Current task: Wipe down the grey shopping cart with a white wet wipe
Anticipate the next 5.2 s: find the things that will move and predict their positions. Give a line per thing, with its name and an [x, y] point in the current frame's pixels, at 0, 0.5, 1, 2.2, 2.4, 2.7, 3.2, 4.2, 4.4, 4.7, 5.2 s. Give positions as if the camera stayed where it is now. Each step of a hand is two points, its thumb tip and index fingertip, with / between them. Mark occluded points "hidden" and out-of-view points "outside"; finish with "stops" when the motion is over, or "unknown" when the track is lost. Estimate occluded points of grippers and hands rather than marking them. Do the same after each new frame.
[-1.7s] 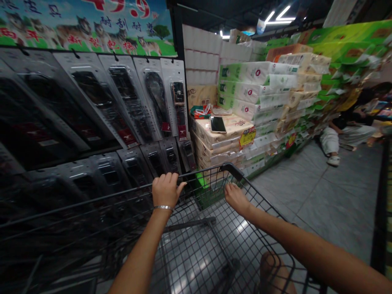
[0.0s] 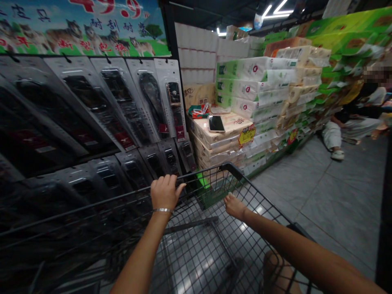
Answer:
white wet wipe: [226, 197] [230, 202] [227, 201] [232, 205] [227, 192] [230, 192] [229, 199] [232, 201] [231, 210] [231, 209] [223, 217]
right hand: [228, 207]/[227, 207] [231, 213]/[232, 213] [230, 211]/[230, 212] [234, 214]/[235, 214] [229, 201]/[229, 199] [232, 200]/[230, 196] [232, 207]/[230, 206] [235, 211]/[232, 210] [235, 215]/[232, 216] [237, 217]/[231, 216] [226, 220]/[222, 219]

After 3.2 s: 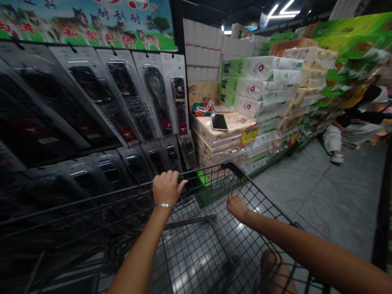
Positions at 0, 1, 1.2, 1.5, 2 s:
white wet wipe: [229, 198] [232, 200] [231, 208] [230, 207] [222, 215]
right hand: [232, 205]/[230, 205] [235, 209]/[232, 209] [234, 214]/[231, 215] [236, 215]/[230, 214] [225, 218]/[222, 217]

